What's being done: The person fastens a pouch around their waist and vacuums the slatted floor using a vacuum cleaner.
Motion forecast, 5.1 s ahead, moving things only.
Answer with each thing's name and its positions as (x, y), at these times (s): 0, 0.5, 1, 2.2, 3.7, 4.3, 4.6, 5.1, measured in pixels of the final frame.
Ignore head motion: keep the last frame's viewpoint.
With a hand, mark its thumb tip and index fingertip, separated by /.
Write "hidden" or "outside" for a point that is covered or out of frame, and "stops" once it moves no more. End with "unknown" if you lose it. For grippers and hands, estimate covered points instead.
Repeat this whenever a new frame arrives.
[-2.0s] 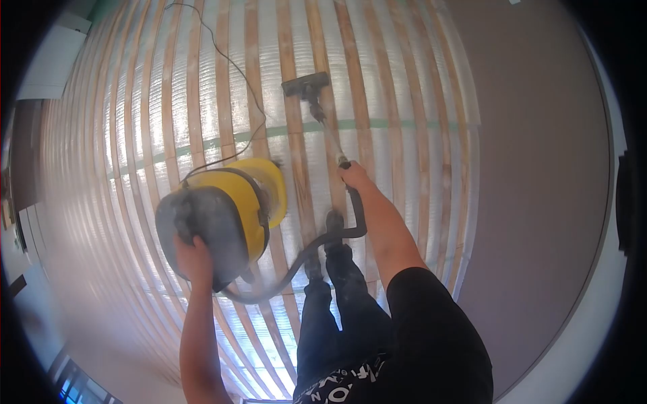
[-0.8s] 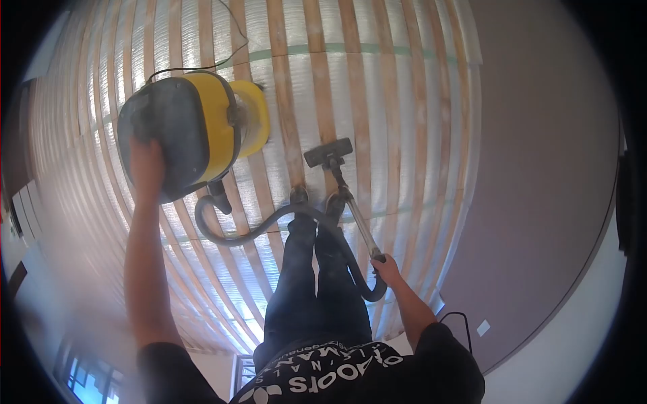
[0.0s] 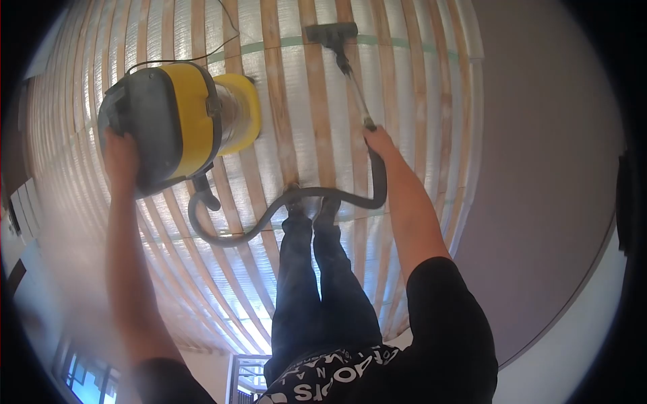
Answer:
yellow and steel vacuum canister: (180, 124) (186, 122) (196, 131) (208, 212) (215, 210) stops
metal vacuum wand with floor nozzle: (352, 79) (365, 175) (368, 218) (398, 113) (398, 237) (467, 250) (485, 154) (430, 94)
gray ribbed vacuum hose: (287, 197) (297, 206) (306, 217) (325, 210) (339, 274) (410, 316) (405, 281) (386, 281)
left hand: (123, 134)/(114, 130) (127, 133)/(114, 133) (149, 149)/(136, 152) (180, 262)/(163, 262) (304, 314)/(294, 306) (409, 320)/(413, 309) (401, 287)/(394, 273) (391, 289)/(379, 277)
right hand: (362, 130)/(372, 134) (371, 238)/(380, 235) (374, 277)/(381, 274) (404, 162)/(411, 156) (407, 280)/(409, 275) (473, 283)/(468, 282) (483, 195)/(478, 196) (443, 133)/(442, 130)

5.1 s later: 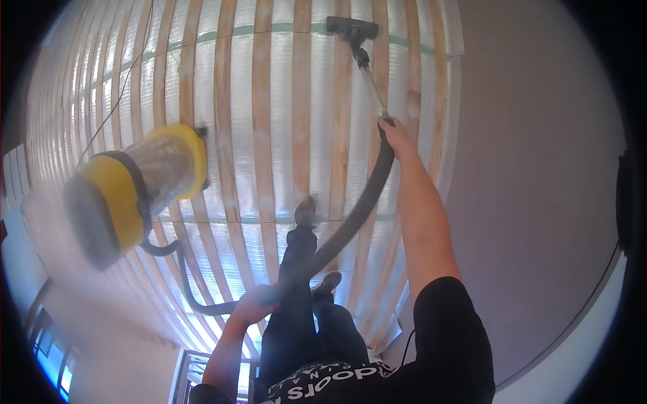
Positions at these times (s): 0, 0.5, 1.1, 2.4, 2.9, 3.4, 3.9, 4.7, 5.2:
metal vacuum wand with floor nozzle: (366, 73) (372, 118) (381, 201) (438, 238) (425, 62) (419, 120) (420, 181) (409, 260) (421, 302)
gray ribbed vacuum hose: (269, 296) (285, 325) (301, 373) (340, 359) (360, 311) (349, 334) (349, 352) (356, 366) (376, 375)
left hand: (280, 307)/(272, 290) (297, 334)/(293, 317) (315, 384)/(315, 369) (345, 369)/(352, 354) (361, 324)/(350, 300) (366, 342)/(368, 320) (369, 362)/(372, 344) (384, 380)/(384, 365) (404, 388)/(408, 375)
right hand: (381, 121)/(383, 119) (390, 180)/(394, 175) (388, 264)/(394, 252) (456, 298)/(452, 295) (429, 105)/(427, 107) (430, 182)/(433, 181) (427, 242)/(429, 237) (411, 307)/(416, 300) (426, 335)/(424, 335)

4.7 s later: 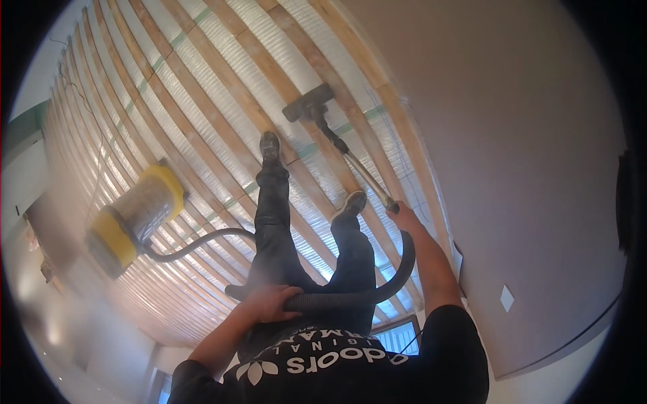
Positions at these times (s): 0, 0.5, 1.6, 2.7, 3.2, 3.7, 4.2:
metal vacuum wand with floor nozzle: (349, 156) (389, 199) outside (358, 98) (386, 142) (320, 32) outside
gray ribbed vacuum hose: (285, 301) (315, 313) (212, 174) (308, 259) (268, 251) (195, 217) (175, 152)
left hand: (298, 315)/(300, 293) (323, 331)/(324, 308) (214, 169)/(215, 150) (315, 266)/(322, 240) (264, 251)/(260, 228) (210, 241)/(210, 223) (188, 163)/(183, 154)
right hand: (388, 213)/(397, 201) (425, 245)/(428, 246) (276, 12)/(289, 11) (403, 155)/(412, 147) (427, 201)/(436, 196) (383, 74)/(396, 76) outside

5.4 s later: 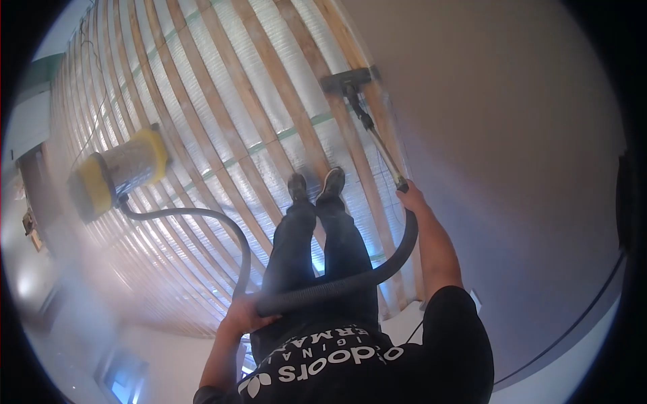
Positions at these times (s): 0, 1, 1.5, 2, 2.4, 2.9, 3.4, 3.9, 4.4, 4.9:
metal vacuum wand with floor nozzle: (372, 131) (385, 232) (361, 179) (330, 161) (359, 213) (374, 248) (351, 237) (237, 116) (276, 165) (310, 220)
gray ribbed vacuum hose: (257, 305) (272, 335) (290, 347) (306, 345) (309, 347) (300, 346) (269, 330) (240, 322) (256, 333) (269, 342)
left hand: (280, 318)/(270, 299) (288, 349)/(283, 335) (301, 352)/(299, 342) (317, 350)/(315, 340) (319, 354)/(317, 343) (315, 355)/(311, 345) (275, 338)/(274, 328) (252, 328)/(248, 315) (263, 339)/(262, 327) (276, 348)/(275, 340)
right hand: (396, 192)/(407, 178) (397, 282)/(407, 276) (384, 233)/(392, 225) (353, 208)/(362, 193) (382, 262)/(390, 249) (396, 294)/(404, 286) (377, 293)/(385, 286) (266, 156)/(276, 142) (304, 213)/(315, 198) (333, 265)/(344, 253)

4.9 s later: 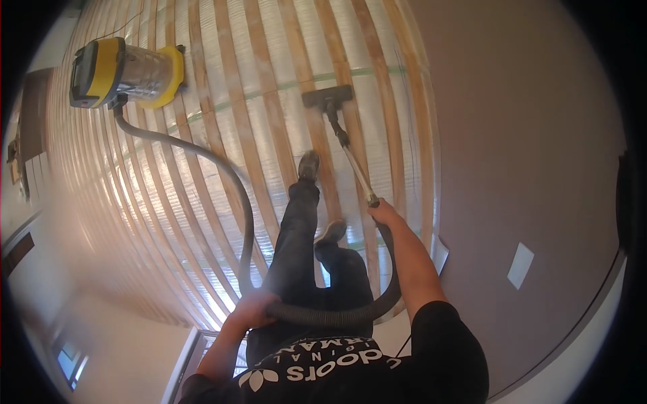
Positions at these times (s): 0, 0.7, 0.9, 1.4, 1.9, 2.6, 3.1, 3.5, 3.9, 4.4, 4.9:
metal vacuum wand with floor nozzle: (347, 148) (358, 214) (362, 230) (354, 241) (272, 75) (299, 154) (313, 205) (328, 250) (330, 268) (232, 87) (220, 86)
gray ribbed vacuum hose: (263, 308) (264, 338) (256, 329) (227, 310) (200, 296) (228, 320) (235, 331) (236, 337) (221, 322) (168, 289) (161, 278)
left hand: (275, 317)/(278, 301) (277, 350)/(280, 336) (269, 343)/(272, 329) (232, 321)/(234, 307) (215, 307)/(214, 292) (232, 326)/(233, 313) (242, 342)/(244, 331) (242, 351)/(244, 339) (223, 335)/(224, 323) (179, 301)/(179, 287) (168, 289)/(168, 270)
right hand: (367, 209)/(377, 200) (369, 270)/(381, 262) (373, 288)/(385, 281) (369, 305)/(378, 301) (290, 122)/(303, 114) (316, 214)/(326, 205) (328, 262)/(337, 254) (340, 302)/(344, 302) (345, 321)/(353, 319) (253, 142)/(265, 133) (231, 129)/(243, 120)

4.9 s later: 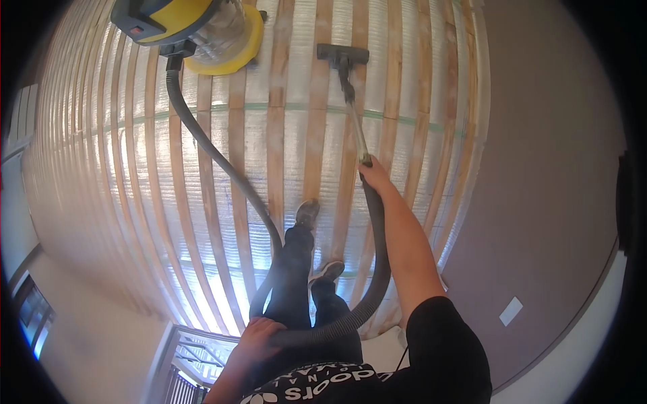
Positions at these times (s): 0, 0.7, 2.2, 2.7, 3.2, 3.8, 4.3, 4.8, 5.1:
metal vacuum wand with floor nozzle: (352, 105) (348, 194) (358, 237) (368, 125) (355, 221) (333, 302) (336, 267) (292, 75) (290, 119)
gray ribbed vacuum hose: (267, 335) (257, 352) (217, 338) (213, 333) (216, 349) (210, 361) (193, 341) (167, 315) (176, 324)
left hand: (279, 347)/(283, 328) (272, 364)/(277, 351) (237, 364)/(231, 342) (233, 349)/(229, 329) (235, 371)/(235, 355) (230, 387)/(229, 376) (201, 359)/(202, 345) (180, 331)/(178, 311) (187, 339)/(187, 323)
right hand: (358, 165)/(365, 155) (351, 255)/(359, 244) (357, 306)/(368, 301) (363, 183)/(375, 174) (345, 279)/(357, 270) (320, 344)/(329, 343) (328, 328)/(337, 326) (296, 132)/(312, 128) (288, 187)/(308, 182)

